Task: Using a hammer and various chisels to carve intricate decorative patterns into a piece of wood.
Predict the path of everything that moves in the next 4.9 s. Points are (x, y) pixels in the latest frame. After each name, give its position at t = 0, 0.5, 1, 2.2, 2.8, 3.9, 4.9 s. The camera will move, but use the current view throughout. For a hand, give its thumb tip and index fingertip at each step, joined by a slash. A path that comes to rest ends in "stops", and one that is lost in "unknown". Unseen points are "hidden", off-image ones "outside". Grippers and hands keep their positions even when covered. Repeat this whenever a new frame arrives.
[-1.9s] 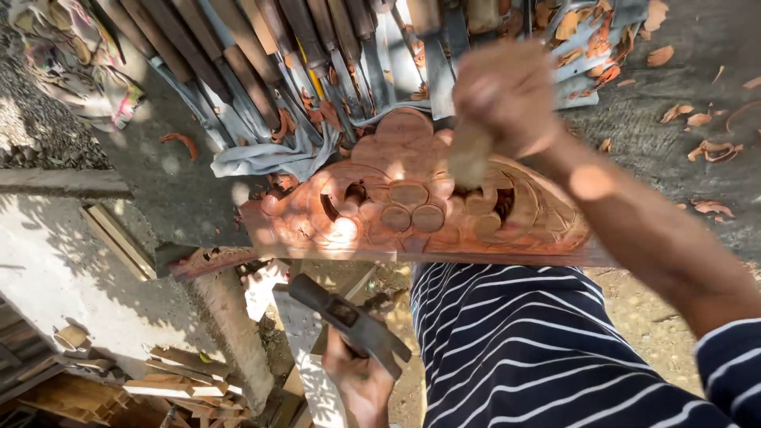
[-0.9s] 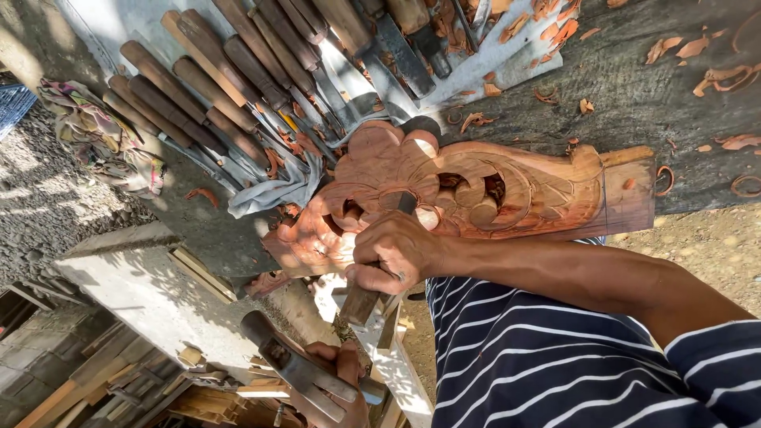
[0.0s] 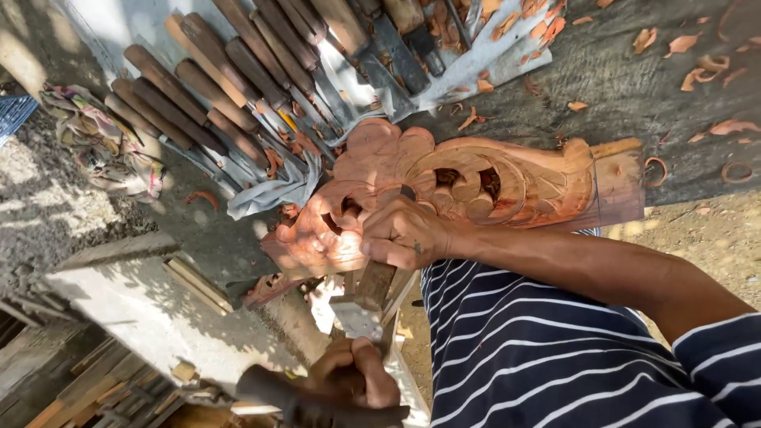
claw hammer with dark handle: (319, 402) (323, 294) (276, 232) (518, 273) (632, 266) (519, 193) (448, 174)
wide chisel with wooden handle: (380, 267) (514, 206) (540, 197) (445, 241) (494, 160) hidden (432, 138)
left hand: (360, 348)/(360, 348) (344, 301)/(338, 301) (292, 260)/(275, 226) (504, 296)/(570, 259) (513, 220)/(663, 238) (461, 193)/(552, 146) (383, 187)/(467, 123)
right hand: (369, 246)/(387, 250) (517, 211)/(480, 212) (459, 211)/(472, 201) (381, 252)/(398, 218) (431, 194)/(442, 178) (418, 194)/(434, 178) (422, 184)/(440, 168)

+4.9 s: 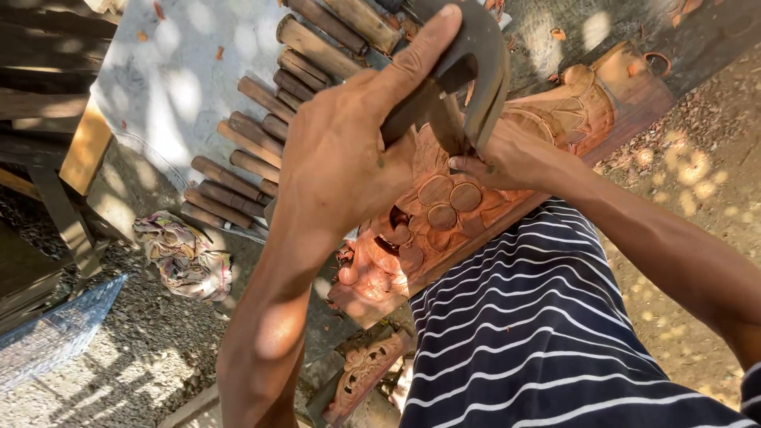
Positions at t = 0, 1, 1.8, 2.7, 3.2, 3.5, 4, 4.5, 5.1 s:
claw hammer with dark handle: (458, 77) (381, 66) (353, 148) (284, 300) (235, 333) (219, 338) (258, 330) (327, 331) (394, 294)
wide chisel with wooden handle: (447, 125) (439, 124) (415, 161) (606, 53) (422, 254) (431, 223) (436, 223) (443, 227) (473, 226)
left hand: (419, 132)/(447, 15) (359, 135)/(379, 43) (344, 194)/(337, 112) (345, 297)/(326, 287) (290, 326)/(268, 327) (289, 329)/(268, 329) (327, 337)/(304, 325) (360, 302)/(353, 317) (413, 299)/(389, 292)
right hand: (458, 166)/(466, 145) (448, 172)/(453, 151) (438, 194)/(433, 162) (596, 112)/(588, 57) (416, 304)/(409, 268) (415, 263)/(422, 233) (417, 251)/(433, 234) (430, 214)/(435, 230) (460, 227)/(466, 231)

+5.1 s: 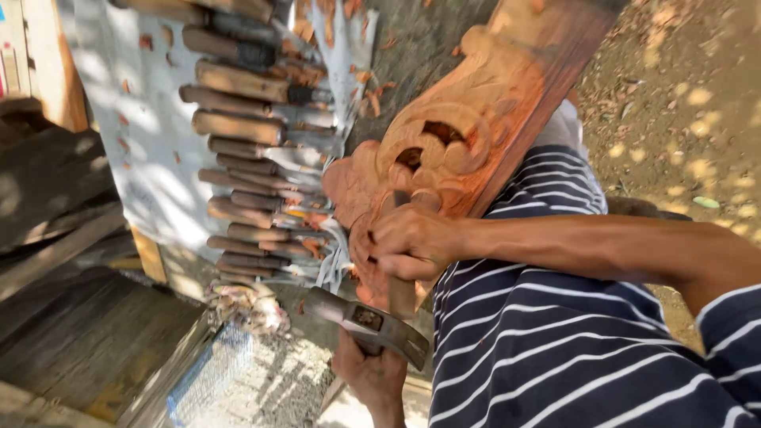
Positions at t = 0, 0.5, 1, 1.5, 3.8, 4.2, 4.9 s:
claw hammer with dark handle: (371, 327) (303, 370) (360, 339) (418, 307) (336, 281) (305, 309) (235, 408)
wide chisel with wooden handle: (402, 262) (387, 282) (387, 264) (421, 268) (480, 189) (438, 213) (428, 220)
left hand: (389, 327)/(368, 325) (344, 339)/(340, 353) unknown
right hand: (383, 273)/(401, 266) (366, 301)/(391, 289) (365, 263)/(385, 265) (408, 252)/(425, 258) (438, 215)/(438, 187) (379, 249)/(389, 230) (385, 253)/(395, 233)

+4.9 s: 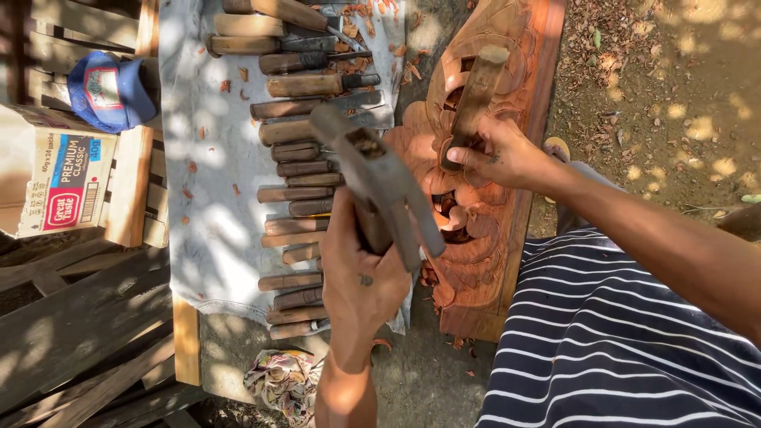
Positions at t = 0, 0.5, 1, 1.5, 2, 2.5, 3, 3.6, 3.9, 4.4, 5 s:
claw hammer with dark handle: (378, 190) outside (477, 46) (450, 102) (499, 88) (515, 89) (475, 19) (471, 15) (497, 73) (455, 215) (519, 295)
wide chisel with wooden handle: (473, 105) (465, 114) (459, 119) hidden hidden hidden (486, 119) (450, 107) (433, 115) (405, 130) (535, 207)
left hand: (413, 213)/(389, 199) (412, 10)/outside (443, 100)/(439, 3) (440, 166)/(417, 73) (457, 164)/(454, 48) (493, 152)/(499, 55) (444, 118)/(436, 0) (443, 95)/outside (473, 142)/(481, 54) (482, 234)/(426, 201) (530, 279)/(470, 300)
right hand: (453, 156)/(455, 140) (456, 147)/(454, 122) (451, 150)/(437, 118) (456, 134)/(439, 113) (459, 131)/(455, 121) (479, 141)/(461, 143) (477, 132)/(472, 128) (466, 138)/(463, 131) (475, 145)/(467, 132) (403, 149)/(406, 148) (562, 218)/(504, 217)

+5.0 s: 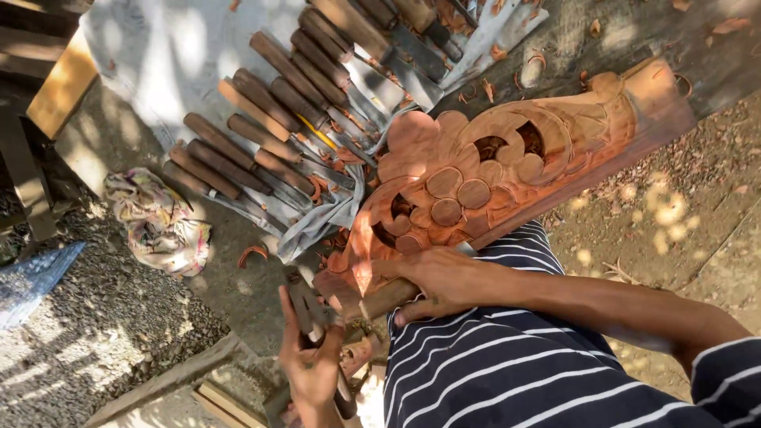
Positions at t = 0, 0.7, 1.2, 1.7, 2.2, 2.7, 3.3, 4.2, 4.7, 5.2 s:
claw hammer with dark handle: (314, 327) (269, 370) (372, 309) (283, 329) (307, 318) (333, 305) (305, 299) (334, 221) (460, 144) (704, 276)
wide chisel with wooden handle: (402, 289) (388, 243) (390, 246) (377, 252) (365, 238) (378, 243) (362, 233) (566, 177) (598, 133) (565, 149)
left hand: (334, 326)/(282, 290) (316, 341)/(289, 337) (380, 313)/(364, 316) (322, 312)/(313, 316) (337, 302)/(331, 310) (349, 300)/(343, 303) (327, 291)/(317, 291) (341, 238)/(341, 228) (411, 180)/(418, 91) (531, 223)/(642, 190)
right hand: (402, 320)/(379, 265) (385, 284)/(384, 240) (394, 286)/(390, 240) (368, 292)/(370, 250) (354, 269)/(360, 229) (372, 270)/(372, 229) (350, 259)/(358, 218) (493, 189)/(513, 178) (485, 175)/(497, 151) (447, 153)/(457, 102)

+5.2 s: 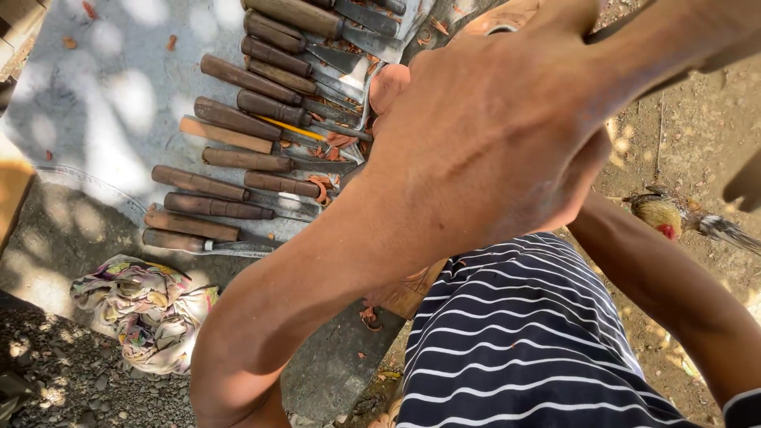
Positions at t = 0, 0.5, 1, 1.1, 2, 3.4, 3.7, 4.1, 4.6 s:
claw hammer with dark handle: (725, 65) (567, 50) (504, 97) (563, 40) (535, 101) (402, 147) (460, 144) (439, 131) (443, 163)
wide chisel with wooden handle: (512, 88) (496, 111) (481, 132) (480, 127) (474, 89) hidden (495, 111) (487, 116) (471, 126)
left hand: (550, 128)/(642, 28) (456, 111)/(543, 22) (442, 156)/(523, 62) (473, 111)/(532, 3) (483, 161)/(545, 76) (653, 120)/outside (699, 133)/outside (717, 126)/(700, 112) (613, 140)/(659, 109)
right hand: (429, 132)/(415, 86) (448, 143)/(440, 82) (447, 158)/(450, 149) (437, 141)/(437, 121) (456, 158)/(439, 130) (447, 154)/(444, 141) (438, 171)/(433, 158) (420, 196)/(410, 185) (376, 260)/(355, 251)

